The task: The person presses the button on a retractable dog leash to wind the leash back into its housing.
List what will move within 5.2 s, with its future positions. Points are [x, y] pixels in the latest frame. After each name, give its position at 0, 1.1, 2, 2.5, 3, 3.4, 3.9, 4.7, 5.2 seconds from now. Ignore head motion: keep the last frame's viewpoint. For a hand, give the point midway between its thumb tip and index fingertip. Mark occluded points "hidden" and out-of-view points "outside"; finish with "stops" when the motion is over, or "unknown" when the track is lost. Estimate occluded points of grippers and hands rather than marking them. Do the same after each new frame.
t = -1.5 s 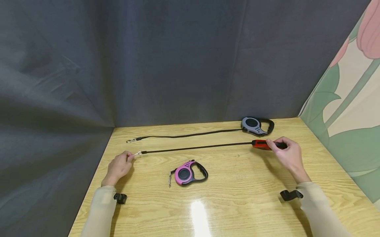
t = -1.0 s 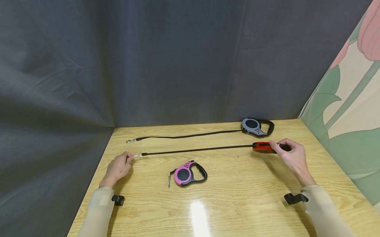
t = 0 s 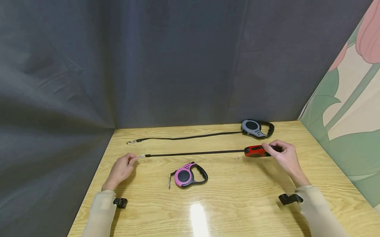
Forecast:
red retractable dog leash: [258, 151] [253, 153] [247, 154] [246, 155] [243, 157] [243, 157] stops
left hand: [141, 159] [144, 160] [147, 160] [147, 160] [150, 161] [150, 161] [151, 162] [154, 162] [155, 162]
right hand: [269, 148] [263, 149] [258, 150] [256, 151] [253, 152] [252, 153] [251, 154] stops

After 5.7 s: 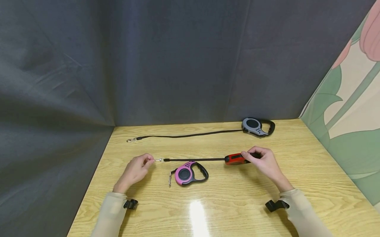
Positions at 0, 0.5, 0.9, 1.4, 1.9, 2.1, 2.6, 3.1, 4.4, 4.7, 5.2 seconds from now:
red retractable dog leash: [238, 159] [237, 159] [235, 160] [233, 161] [232, 162] [231, 162] [228, 162] [225, 163] [219, 163] [217, 163] [214, 164]
left hand: [157, 161] [159, 161] [161, 162] [163, 163] [165, 163] [166, 163] [168, 165] [171, 165] [177, 166] [177, 166] [180, 166]
right hand: [248, 156] [247, 157] [245, 157] [242, 158] [241, 159] [240, 159] [237, 159] [234, 160] [228, 160] [226, 161] [223, 162]

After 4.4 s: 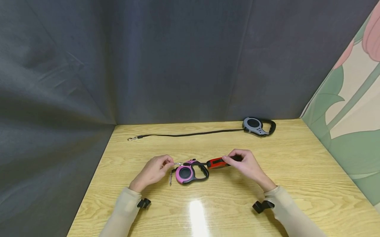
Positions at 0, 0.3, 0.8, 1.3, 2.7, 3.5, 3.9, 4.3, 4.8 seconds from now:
red retractable dog leash: [220, 163] [218, 163] [214, 163] [213, 164] [215, 168] [217, 167] [220, 166] [225, 167] [233, 171]
left hand: [177, 165] [178, 165] [181, 165] [183, 165] [205, 168] [213, 168] [214, 165] [223, 168] [233, 175]
right hand: [229, 160] [227, 161] [223, 161] [222, 161] [227, 160] [230, 155] [232, 165] [236, 167] [244, 172]

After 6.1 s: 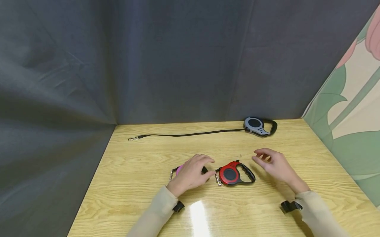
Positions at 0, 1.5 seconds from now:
left hand: [220, 167] [158, 148]
right hand: [258, 156] [270, 137]

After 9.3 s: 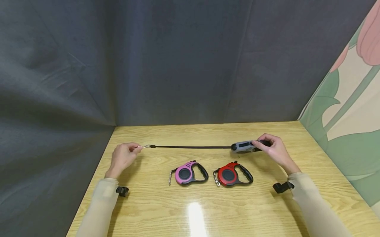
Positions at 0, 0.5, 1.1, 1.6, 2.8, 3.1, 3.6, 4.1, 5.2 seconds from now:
gray-blue retractable dog leash: [246, 147] [243, 147] [240, 148] [238, 148] [232, 150] [230, 150] [226, 150] [223, 149] [215, 151]
left hand: [146, 147] [149, 148] [151, 148] [154, 149] [160, 149] [161, 150] [165, 150] [167, 151] [177, 155]
right hand: [259, 143] [255, 143] [253, 144] [251, 145] [245, 146] [242, 147] [239, 147] [235, 147] [227, 149]

